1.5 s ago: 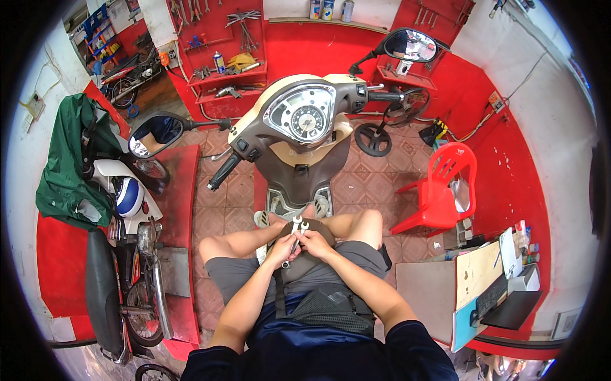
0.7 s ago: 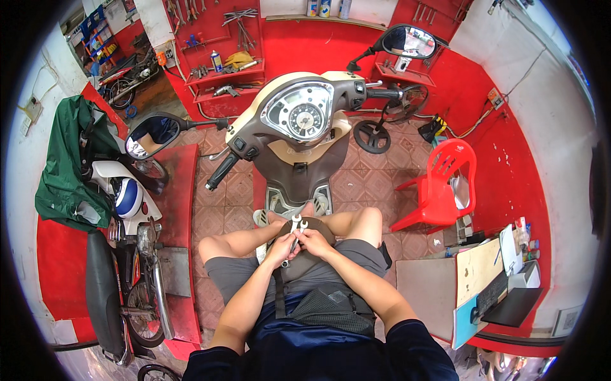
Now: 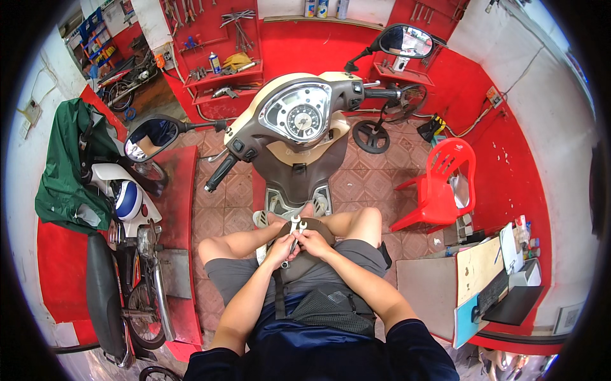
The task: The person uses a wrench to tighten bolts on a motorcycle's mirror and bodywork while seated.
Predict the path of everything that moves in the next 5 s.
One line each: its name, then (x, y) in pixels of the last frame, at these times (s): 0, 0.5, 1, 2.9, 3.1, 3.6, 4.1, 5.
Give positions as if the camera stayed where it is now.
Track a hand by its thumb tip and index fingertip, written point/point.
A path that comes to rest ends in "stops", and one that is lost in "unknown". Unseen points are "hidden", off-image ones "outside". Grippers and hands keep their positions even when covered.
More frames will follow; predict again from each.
long silver combination wrench: (291, 237) (292, 237) (292, 237) (341, 59) (348, 63) (349, 52) (332, 55) (334, 62)
short silver wrench: (299, 234) (299, 234) (299, 234) (304, 226) (305, 226) (304, 226) (304, 224) (363, 92)
left hand: (294, 233)/(300, 241) (294, 233)/(300, 241) (294, 233)/(300, 240) (349, 76)/(346, 66) (352, 75)/(352, 71) (358, 67)/(359, 58) (337, 51)/(332, 47) (354, 60)/(353, 60)
right hand: (295, 232)/(293, 241) (295, 233)/(293, 240) (295, 232)/(293, 241) (303, 226)/(301, 231) (304, 225)/(301, 230) (304, 225)/(300, 231) (303, 224)/(303, 233) (364, 99)/(364, 93)

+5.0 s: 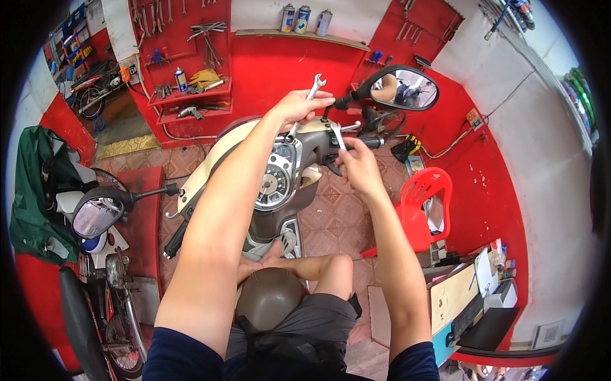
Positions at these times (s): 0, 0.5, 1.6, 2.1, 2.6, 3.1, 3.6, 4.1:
long silver combination wrench: (307, 102) (310, 102) (295, 107) (243, 121) (239, 120) (243, 118) stops
short silver wrench: (340, 140) (334, 129) (307, 138) hidden hidden hidden hidden hidden
left hand: (333, 102)/(331, 99) (335, 104)/(334, 100) (305, 102)/(310, 125) (248, 115)/(255, 129) (250, 116)/(260, 129) (252, 114)/(263, 129) stops
right hand: (341, 150)/(341, 141) (339, 137)/(338, 129) (309, 133)/(311, 130) (361, 75)/(348, 87) (369, 77)/(358, 84) (346, 74)/(345, 92) (341, 84)/(342, 98) (315, 109)/(334, 94)

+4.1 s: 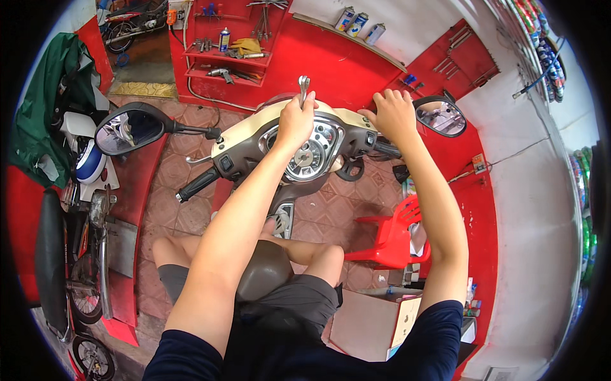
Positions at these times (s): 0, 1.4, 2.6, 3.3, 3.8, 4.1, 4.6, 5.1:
black rear-view mirror: (440, 116) (409, 120) (430, 97) (379, 51) (438, 105) (422, 127) (397, 62) (437, 119)
right hand: (363, 108)/(382, 101) (457, 56)/(452, 44) (393, 91)/(392, 92) (373, 79)/(372, 82) (397, 104)/(393, 101) (388, 114)/(386, 103) (375, 86)/(375, 89) (382, 105)/(385, 106)

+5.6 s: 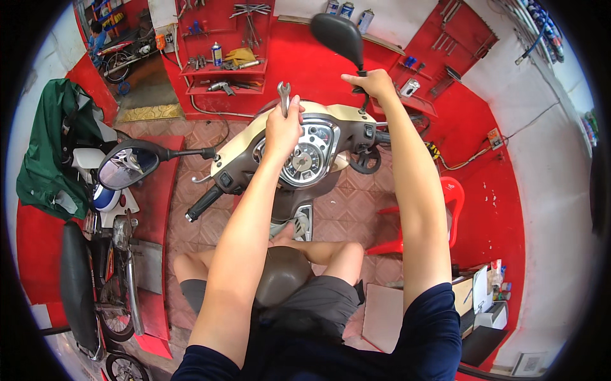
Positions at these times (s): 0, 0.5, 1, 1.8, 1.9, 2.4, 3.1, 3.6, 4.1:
black rear-view mirror: (337, 37) (436, 104) (365, 39) (329, 59) (324, 42) (423, 74) (332, 39) (434, 83) (362, 89)
right hand: (345, 78)/(359, 89) (376, 100)/(374, 92) (358, 79)/(358, 84) (348, 84)/(357, 80) (342, 85)/(360, 95) (373, 85)/(365, 91) (351, 78)/(355, 79) (382, 90)/(375, 93) (355, 88)/(360, 84)

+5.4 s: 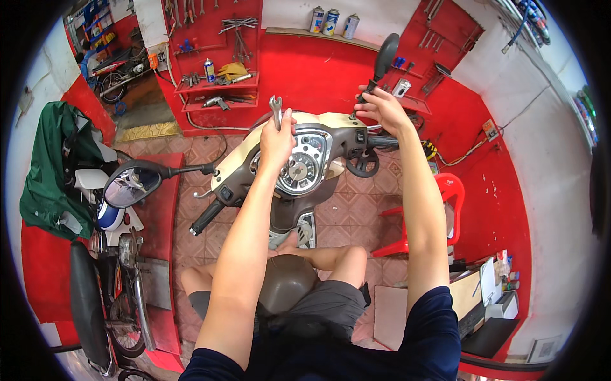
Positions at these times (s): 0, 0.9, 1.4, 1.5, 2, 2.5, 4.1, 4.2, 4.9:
black rear-view mirror: (386, 57) (410, 119) (374, 78) (397, 36) (413, 205) (291, 283) (285, 297) (284, 296) (286, 302)
long silver combination wrench: (277, 114) (277, 114) (277, 113) (277, 114) (267, 113) (246, 272) (272, 279) (272, 278) (259, 275)
left hand: (290, 111)/(294, 125) (289, 111)/(294, 124) (288, 110)/(294, 124) (289, 110)/(294, 124) (277, 109)/(288, 121) (269, 277)/(260, 279) (286, 293)/(275, 286) (286, 292)/(275, 286) (270, 270)/(270, 273)
right hand: (366, 90)/(359, 88) (354, 97)/(357, 96) (371, 72)/(377, 80) (374, 66)/(379, 81) (351, 184)/(343, 201) (293, 247)/(295, 243) (300, 273)/(296, 271) (301, 273)/(295, 270) (287, 271)/(287, 268)

